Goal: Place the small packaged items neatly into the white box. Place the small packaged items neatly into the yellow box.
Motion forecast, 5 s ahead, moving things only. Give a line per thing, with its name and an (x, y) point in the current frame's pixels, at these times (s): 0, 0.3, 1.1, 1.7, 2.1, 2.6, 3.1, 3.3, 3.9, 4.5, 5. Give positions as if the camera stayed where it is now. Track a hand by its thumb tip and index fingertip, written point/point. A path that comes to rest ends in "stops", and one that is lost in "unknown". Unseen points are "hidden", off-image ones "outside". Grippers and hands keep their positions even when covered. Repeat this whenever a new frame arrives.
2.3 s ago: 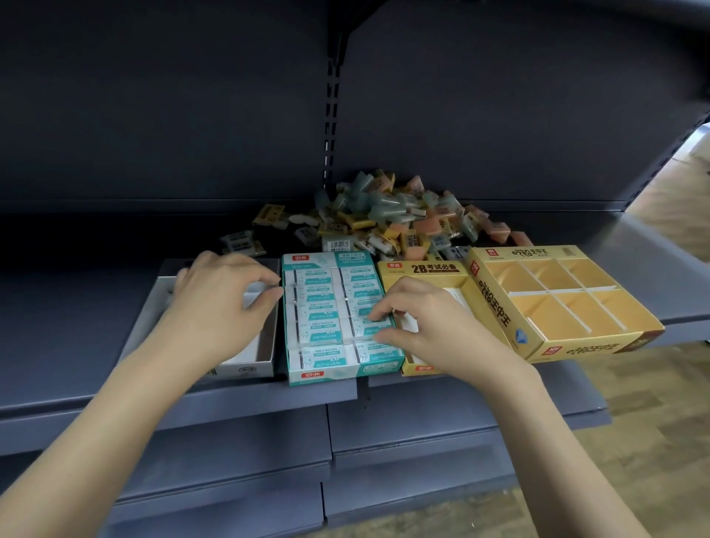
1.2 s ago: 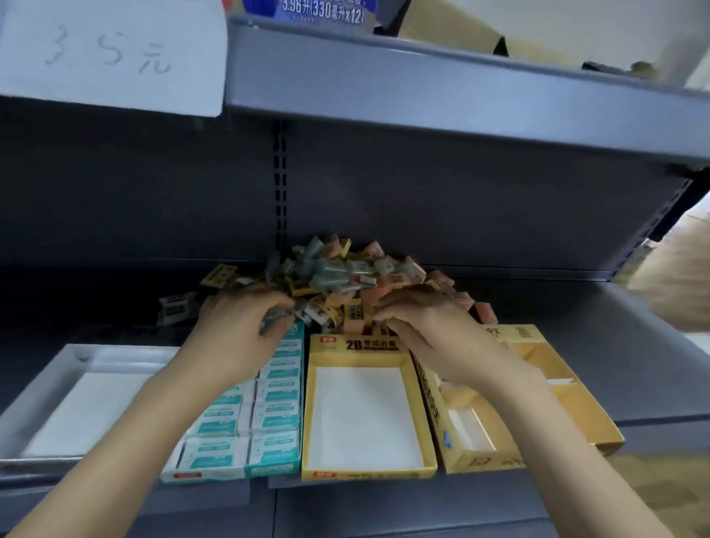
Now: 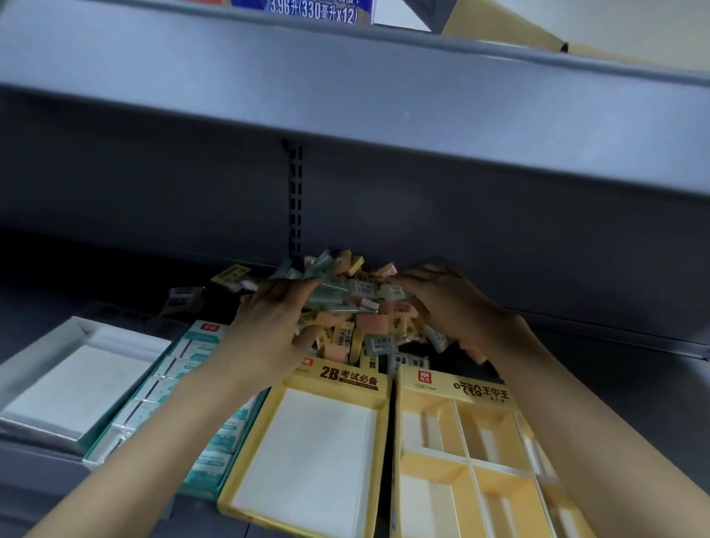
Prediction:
light blue eraser: hidden hidden hidden (165, 252) (105, 272) (92, 289) (66, 269) (87, 292) (81, 299) (83, 324) (111, 343)
light blue eraser: hidden hidden hidden (273, 322) (207, 322) (158, 312) (150, 313) (155, 314) (165, 309) (151, 325) (138, 344)
left hand: (322, 324)/(317, 270) (316, 317)/(312, 265) (301, 279)/(321, 255) (153, 259)/(171, 234) (94, 260)/(97, 253) (75, 285)/(87, 263) (65, 268)/(71, 255) (67, 285)/(88, 270) (70, 307)/(75, 284) (62, 308)/(63, 304) (82, 319)/(97, 304)
right hand: (410, 300)/(382, 269) (394, 296)/(375, 268) (378, 287)/(368, 273) (239, 316)/(247, 306) (175, 320)/(184, 287) (123, 309)/(132, 277) (132, 315)/(116, 298) (126, 329)/(123, 302) (135, 315)/(124, 275) (123, 330)/(123, 318) (108, 332)/(110, 329)

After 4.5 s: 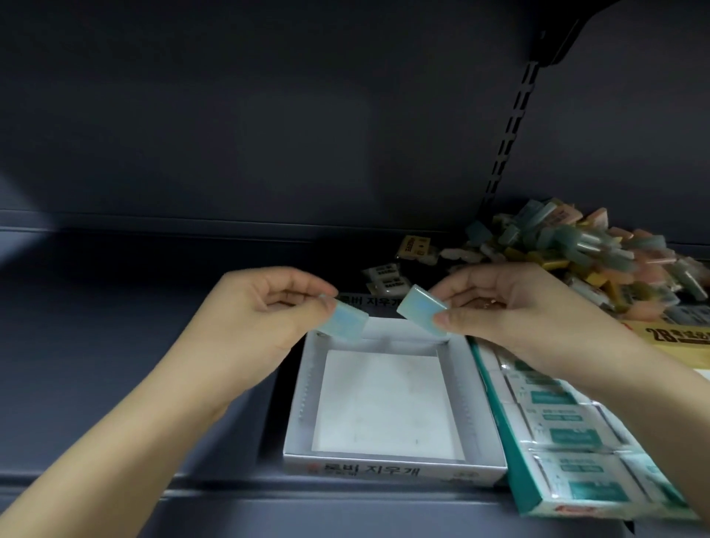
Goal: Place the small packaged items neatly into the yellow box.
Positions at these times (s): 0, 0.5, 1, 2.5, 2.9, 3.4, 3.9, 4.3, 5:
light blue eraser: (344, 321) (343, 344) (338, 343) hidden hidden (345, 346) stops
light blue eraser: (425, 311) (400, 339) (384, 342) stops
light blue eraser: hidden hidden hidden hidden hidden (526, 197) (520, 222) (465, 237) (358, 286)
light blue eraser: hidden hidden hidden hidden hidden hidden hidden (522, 225) (441, 280)
left hand: (339, 300)/(346, 293) (321, 316)/(335, 295) (358, 346)/(352, 271) (519, 220)/(576, 174) (509, 214)/(540, 204) (497, 212)/(504, 192) (526, 243)/(519, 206) (500, 255)/(504, 228) (390, 306)/(402, 264)
right hand: (426, 318)/(420, 302) (392, 325)/(385, 322) (385, 323)/(374, 317) (671, 290)/(628, 269) (651, 299)/(622, 264) (579, 243)/(553, 194) (615, 231)/(579, 181) (510, 214)/(499, 226) (435, 285)/(432, 264)

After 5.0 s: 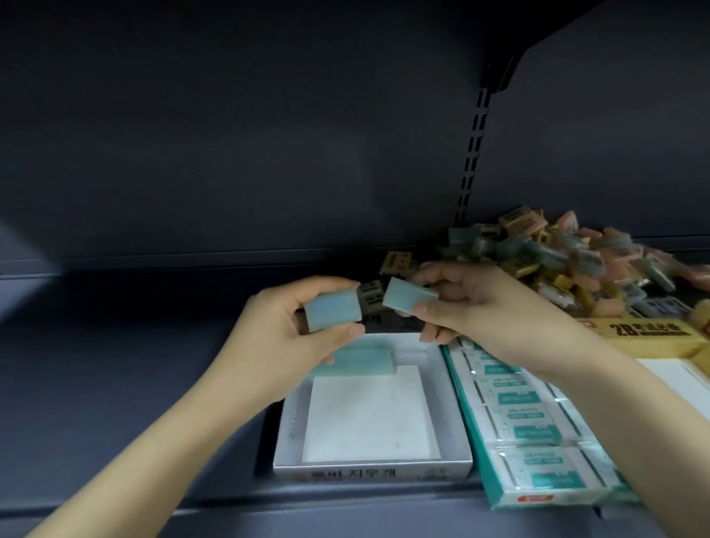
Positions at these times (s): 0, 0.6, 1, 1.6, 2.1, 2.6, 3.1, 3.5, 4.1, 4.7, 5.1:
light blue eraser: (333, 310) (336, 316) (338, 329) (335, 357) (332, 366) (324, 387) (324, 389) (329, 386) (328, 383) (321, 389) (321, 389)
light blue eraser: (409, 297) (413, 307) (413, 314) (407, 355) stops
left hand: (364, 325)/(369, 287) (346, 326)/(358, 293) (344, 337)/(354, 319) (342, 364)/(351, 349) (333, 359)/(347, 353) (329, 377)/(337, 371) (325, 367)/(336, 373) (350, 396)/(353, 298) (347, 392)/(359, 307) (437, 284)/(447, 249) (550, 238)/(553, 218)
right hand: (405, 302)/(398, 284) (416, 312)/(401, 291) (413, 308)/(384, 264) (401, 338)/(392, 342) (402, 345)/(401, 344) (404, 350)/(387, 298) (399, 342)/(387, 301) (394, 341)/(386, 299) (405, 368)/(392, 304) (492, 266)/(464, 258) (625, 275)/(575, 244)

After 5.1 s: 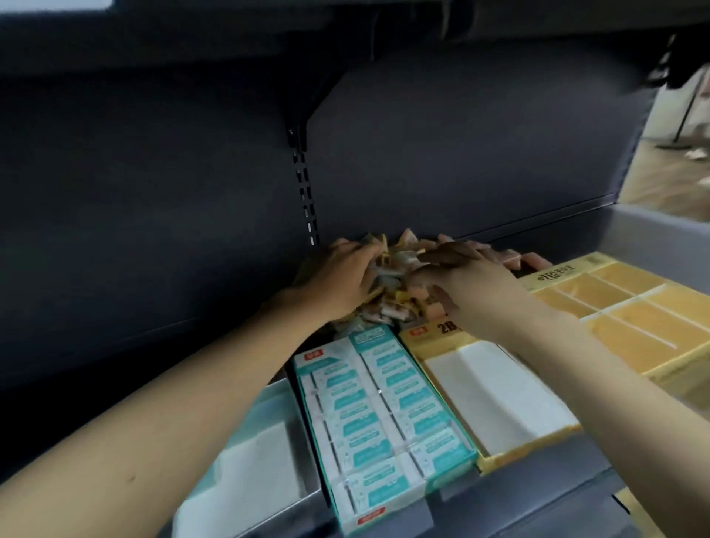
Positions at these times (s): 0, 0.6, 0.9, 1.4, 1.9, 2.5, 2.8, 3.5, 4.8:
light blue eraser: hidden (388, 278) (352, 283) (278, 304) (200, 374) (187, 401) (186, 406) (192, 442) (259, 442)
light blue eraser: hidden hidden hidden (359, 279) (266, 351) (236, 378) (252, 363) (317, 371) (275, 408)
left hand: (377, 266)/(380, 246) (396, 277)/(407, 266) (345, 290)/(362, 275) (278, 307)/(285, 291) (185, 379)/(195, 359) (162, 398)/(152, 396) (154, 405)/(168, 375) (160, 441)/(163, 428) (234, 420)/(237, 430)
right hand: (434, 285)/(397, 267) (439, 281)/(401, 253) (426, 282)/(396, 272) (388, 285)/(346, 260) (254, 355)/(252, 336) (240, 386)/(219, 383) (258, 375)/(247, 359) (302, 391)/(300, 372) (268, 394)/(262, 398)

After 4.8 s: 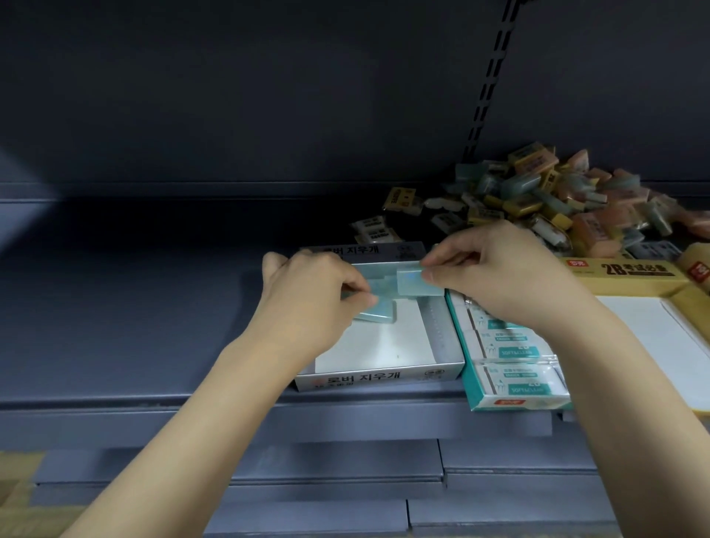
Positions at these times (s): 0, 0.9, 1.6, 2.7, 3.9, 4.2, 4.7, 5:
light blue eraser: hidden hidden (331, 313) (340, 301) hidden hidden hidden hidden
light blue eraser: (420, 282) (425, 294) (419, 300) (410, 305) stops
left hand: (377, 280)/(375, 289) (390, 309)/(377, 290) (348, 329)/(342, 229) (385, 322)/(366, 214) (401, 331)/(377, 225) (485, 228)/(469, 183) (544, 178)/(555, 133) (539, 183)/(520, 172)
right hand: (419, 267)/(416, 267) (422, 274)/(420, 279) (422, 279)/(419, 281) (404, 313)/(385, 235) (409, 291)/(395, 219) (504, 236)/(474, 198) (682, 239)/(610, 197) (670, 222)/(603, 186)

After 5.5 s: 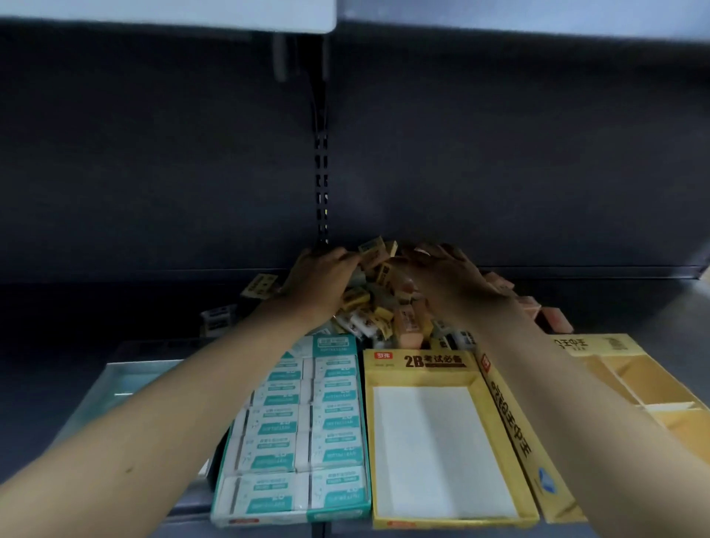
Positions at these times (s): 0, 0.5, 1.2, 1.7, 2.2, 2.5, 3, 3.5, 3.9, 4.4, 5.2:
light blue eraser: hidden hidden (115, 340) (22, 389) (29, 389) (43, 399) (47, 436) (67, 440) (65, 442) (77, 437) (67, 447)
light blue eraser: hidden (407, 274) (251, 329) (181, 392) (219, 384) (223, 383) (224, 385) (222, 393) (217, 395) (208, 397) (156, 416)
left hand: (353, 278)/(365, 249) (347, 272)/(353, 263) (168, 334)/(178, 331) (90, 398)/(102, 349) (118, 396)/(106, 352) (109, 399)/(123, 360) (102, 419)/(139, 389) (116, 405)/(152, 395) (115, 411)/(129, 333) (134, 431)/(140, 338) (85, 384)/(92, 334)
right hand: (420, 290)/(387, 258) (415, 284)/(400, 257) (237, 325)/(240, 302) (169, 388)/(163, 371) (212, 394)/(204, 358) (220, 395)/(206, 368) (221, 392)/(213, 361) (222, 395)/(216, 365) (217, 398)/(211, 369) (207, 400)/(207, 365) (162, 428)/(144, 382)

